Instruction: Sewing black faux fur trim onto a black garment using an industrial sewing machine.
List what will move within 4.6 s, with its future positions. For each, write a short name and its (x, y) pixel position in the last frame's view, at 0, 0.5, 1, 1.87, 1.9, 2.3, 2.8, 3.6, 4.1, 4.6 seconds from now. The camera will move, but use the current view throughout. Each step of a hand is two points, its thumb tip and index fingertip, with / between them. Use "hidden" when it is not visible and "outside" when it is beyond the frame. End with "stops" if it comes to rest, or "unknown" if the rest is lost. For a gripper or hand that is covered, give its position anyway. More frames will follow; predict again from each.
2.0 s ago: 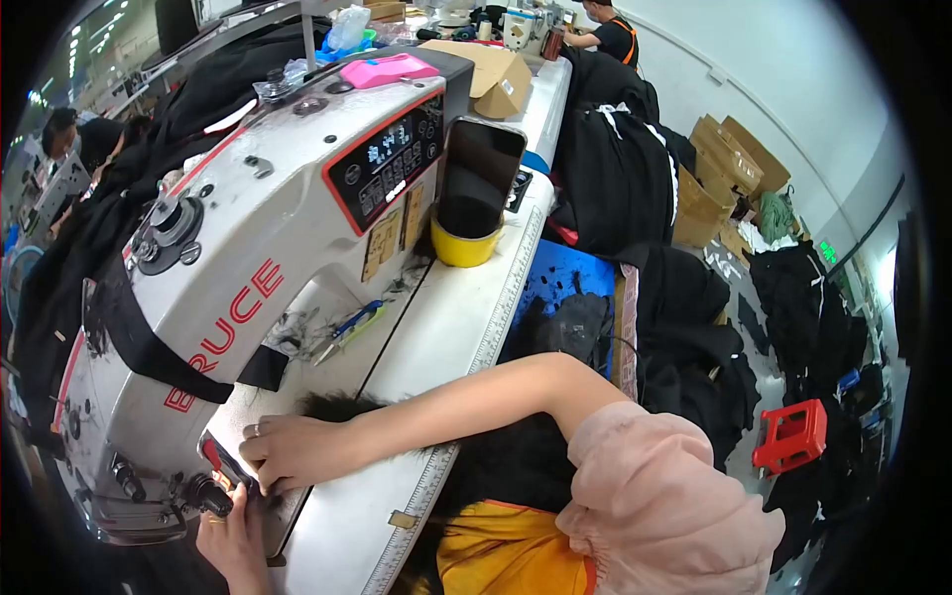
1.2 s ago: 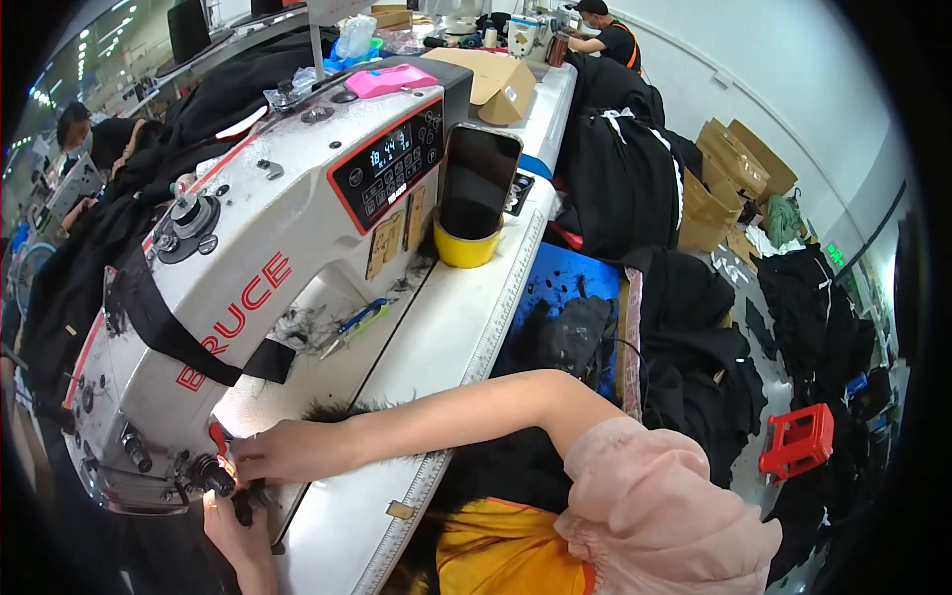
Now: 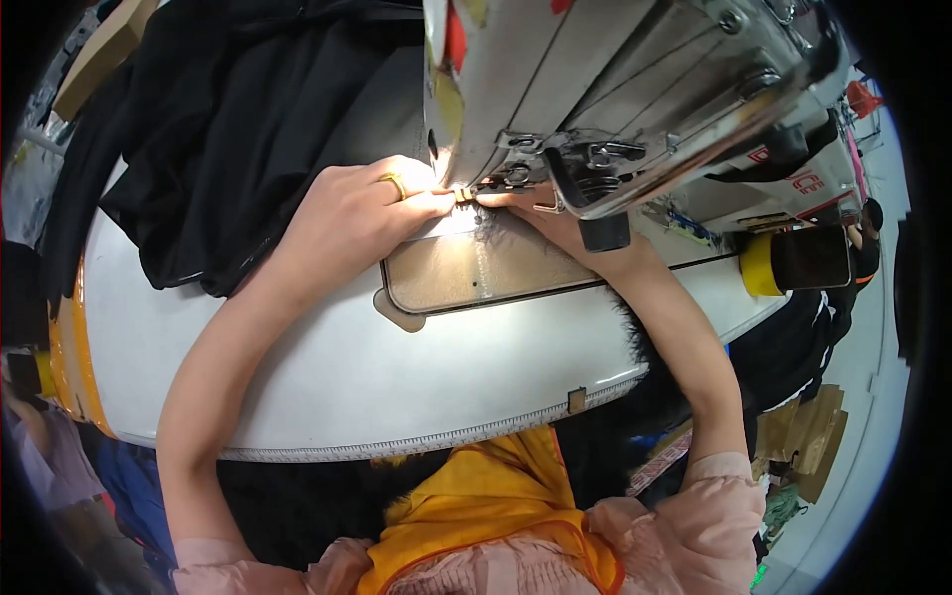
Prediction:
black faux fur trim: (637, 339) (632, 330) (630, 336) (569, 350) (570, 354) (523, 352) (515, 357) (438, 371) (432, 363) (426, 373)
black garment: (260, 134) (259, 127) (250, 115) (223, 109) (221, 110) (229, 124) (234, 157) (252, 128) (255, 124) (245, 123)
left hand: (415, 222)/(434, 203) (409, 212)/(429, 194) (426, 228)/(441, 209) (438, 257)/(438, 235) (436, 256)/(437, 235) (459, 251)/(456, 213) (449, 263)/(457, 242) (427, 240)/(443, 221) (425, 215)/(431, 199) (398, 197)/(391, 186)
right hand: (500, 215)/(487, 196) (505, 201)/(504, 177) (526, 228)/(506, 200) (475, 259)/(469, 259) (474, 256)/(467, 257) (466, 228)/(460, 220) (488, 266)/(488, 243) (501, 222)/(515, 208) (517, 206)/(525, 183) (517, 201)/(532, 198)

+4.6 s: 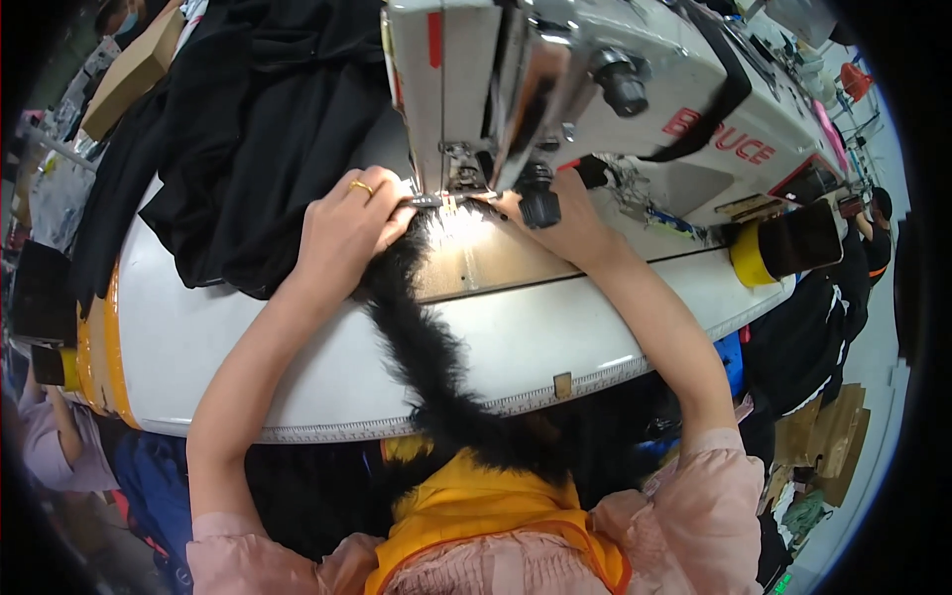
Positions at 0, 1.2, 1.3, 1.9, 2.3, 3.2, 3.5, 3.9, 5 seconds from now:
black faux fur trim: (424, 364) (427, 366) (428, 369) (432, 364) (446, 371) (402, 344) (404, 339) (414, 348) (407, 346)
black garment: (268, 149) (282, 146) (279, 145) (283, 125) (276, 118) (273, 127) (279, 131) (289, 134) (284, 138)
left hand: (398, 210)/(390, 200) (419, 213)/(423, 202) (416, 212)/(418, 198) (268, 223)/(290, 179) (391, 225)/(402, 196) (404, 233)/(422, 219) (415, 223)/(429, 208) (427, 223)/(434, 211) (405, 232)/(418, 218)
right hand: (505, 210)/(518, 207) (538, 205)/(545, 196) (539, 204)/(540, 195) (576, 190)/(555, 181) (538, 222)/(504, 200) (524, 229)/(531, 222) (533, 222)/(543, 224) (537, 212)/(541, 206) (543, 214)/(542, 215)

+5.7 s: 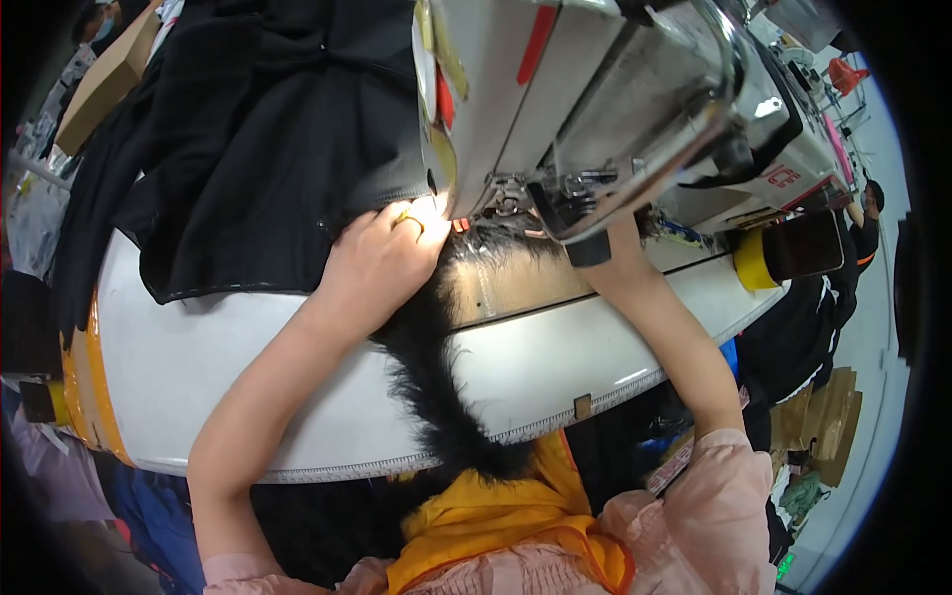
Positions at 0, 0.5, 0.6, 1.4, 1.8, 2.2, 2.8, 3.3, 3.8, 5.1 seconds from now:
black faux fur trim: (427, 372) (393, 404) (407, 428) (441, 379) (450, 381) (454, 366) (438, 385) (435, 375) (435, 363) (414, 373)
black garment: (275, 149) (283, 200) (274, 212) (289, 154) (284, 153) (264, 140) (278, 169) (282, 164) (277, 154) (280, 170)
left hand: (420, 245)/(434, 223) (454, 303)/(465, 279) (440, 314)/(451, 284) (418, 244)/(438, 222) (419, 232)/(424, 222) (406, 210)/(410, 191) (434, 271)/(449, 232) (424, 245)/(431, 227) (425, 228)/(429, 214) (420, 262)/(447, 237)
right hand: (553, 224)/(551, 226) (589, 266)/(536, 243) (565, 274)/(504, 248) (579, 217)/(557, 187) (569, 204)/(549, 177) (533, 214)/(497, 171) (544, 214)/(532, 186) (567, 207)/(559, 193) (569, 203)/(561, 181) (545, 271)/(487, 258)

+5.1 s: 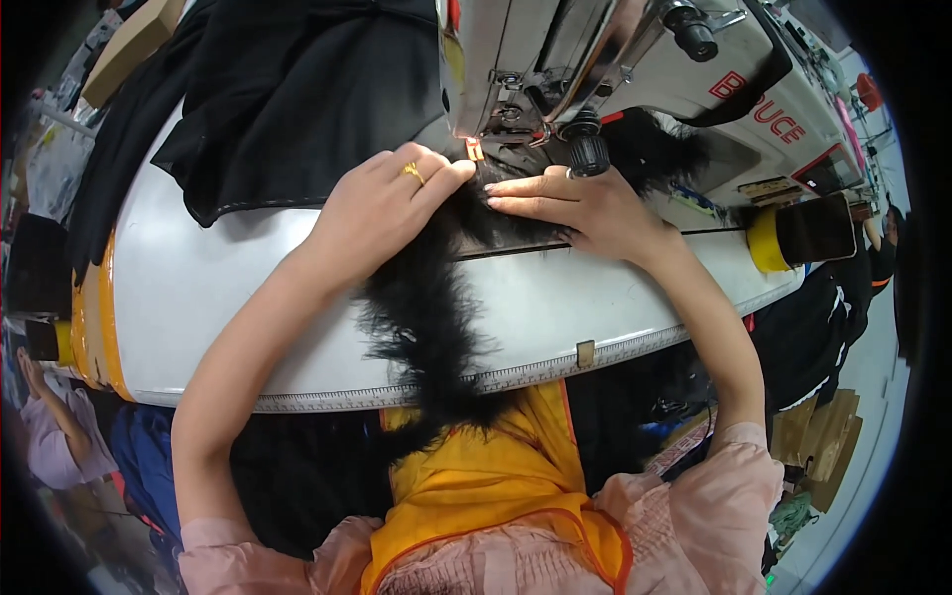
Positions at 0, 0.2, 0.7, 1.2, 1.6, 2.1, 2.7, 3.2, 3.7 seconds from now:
black faux fur trim: (416, 305) (412, 312) (422, 306) (428, 297) (405, 307) (394, 310) (415, 307) (401, 304) (382, 309)
left hand: (430, 196)/(458, 172) (426, 199)/(441, 182) (441, 171)/(452, 160) (430, 168)/(439, 157) (403, 168)/(433, 152) (420, 195)/(440, 179) (438, 178)/(460, 164) (430, 162)/(432, 142) (415, 205)/(420, 193)
right hand: (552, 217)/(495, 195) (559, 214)/(498, 192) (567, 175)/(559, 162) (578, 158)/(564, 145) (578, 171)/(541, 155) (553, 194)/(525, 173) (576, 172)/(573, 164) (566, 166)/(544, 145) (567, 205)/(518, 181)

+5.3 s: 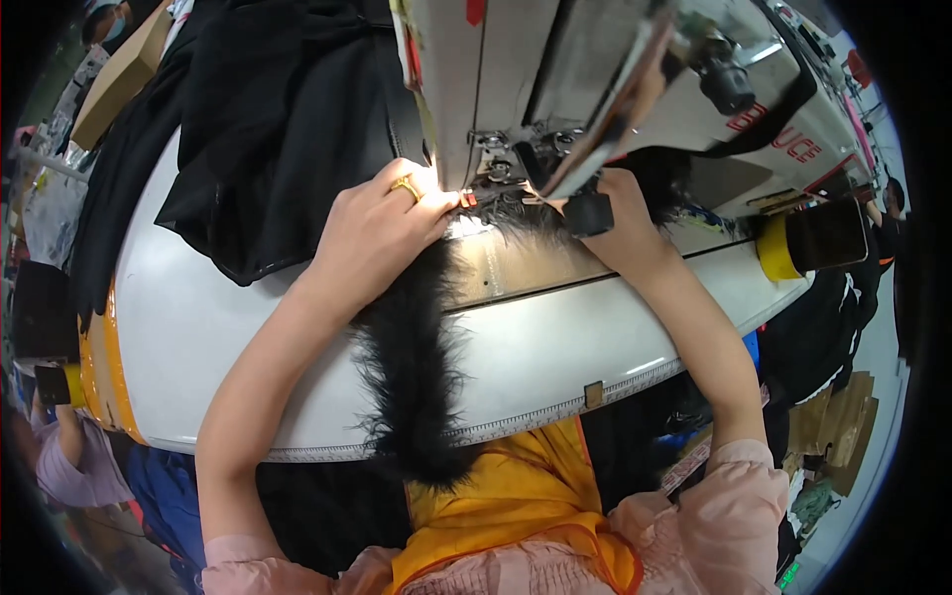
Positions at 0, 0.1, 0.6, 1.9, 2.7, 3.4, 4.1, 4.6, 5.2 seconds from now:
black faux fur trim: (405, 350) (397, 339) (401, 352) (413, 329) (403, 336) (394, 337) (404, 339) (397, 348) (409, 335)
black garment: (283, 134) (276, 136) (286, 124) (302, 127) (295, 132) (302, 129) (318, 122) (305, 121) (316, 126)
left hand: (440, 223)/(446, 202) (433, 214)/(433, 196) (420, 224)/(414, 206) (428, 211)/(425, 200) (439, 214)/(431, 204) (397, 229)/(408, 219) (420, 231)/(434, 219) (412, 238)/(422, 224) (444, 225)/(446, 218)
right hand: (551, 202)/(550, 199) (547, 189)/(543, 182) (550, 177)/(533, 167) (610, 161)/(587, 149) (651, 165)/(609, 129) (653, 163)/(613, 128) (670, 152)/(670, 141) (576, 187)/(577, 187) (604, 167)/(605, 153)

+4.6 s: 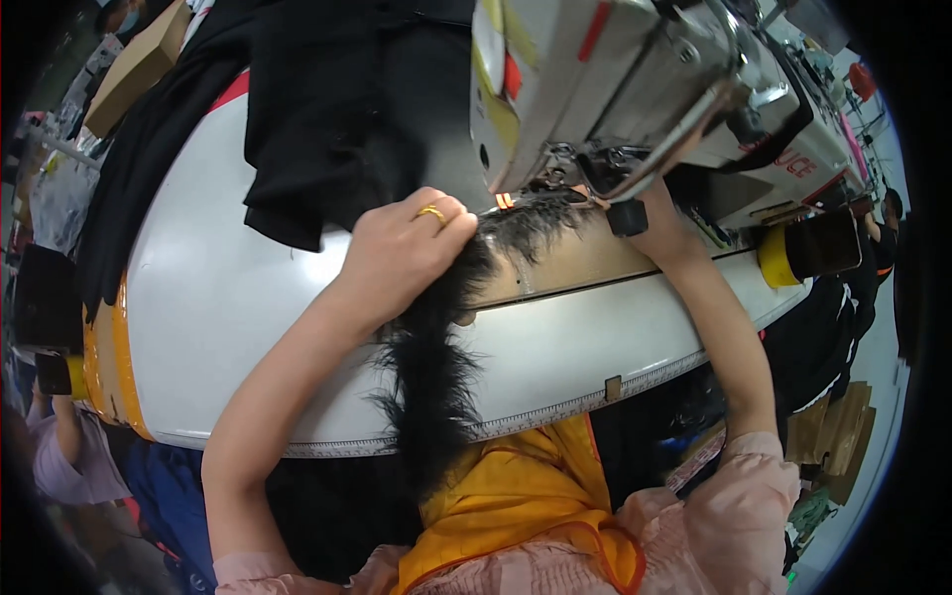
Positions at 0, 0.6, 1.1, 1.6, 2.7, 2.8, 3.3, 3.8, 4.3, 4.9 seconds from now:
black faux fur trim: (428, 345) (442, 332) (439, 336) (455, 356) (469, 332) (520, 285) (480, 303) (455, 373) (578, 247) (559, 260)
black garment: (350, 119) (360, 125) (355, 112) (348, 135) (341, 113) (338, 117) (344, 123) (333, 117) (384, 134) (389, 150)
blue and yellow thread snips: hidden hidden hidden hidden hidden hidden (721, 238) (721, 238) (721, 238) (717, 313)
left hand: (451, 239)/(463, 226) (482, 228)/(484, 222) (483, 224)/(486, 214) (490, 274)/(486, 250) (531, 218)/(523, 205) (564, 239)/(549, 231) (532, 362)/(516, 355) (524, 294)/(522, 271) (520, 308)/(563, 295) (529, 293)/(537, 286)
right hand: (598, 200)/(600, 199) (625, 182)/(626, 170) (614, 186)/(599, 171) (593, 219)/(583, 196) (584, 202)/(579, 193) (589, 201)/(581, 191) (543, 192)/(506, 227) (556, 222)/(541, 233) (599, 361)/(593, 360) (714, 326)/(701, 281)

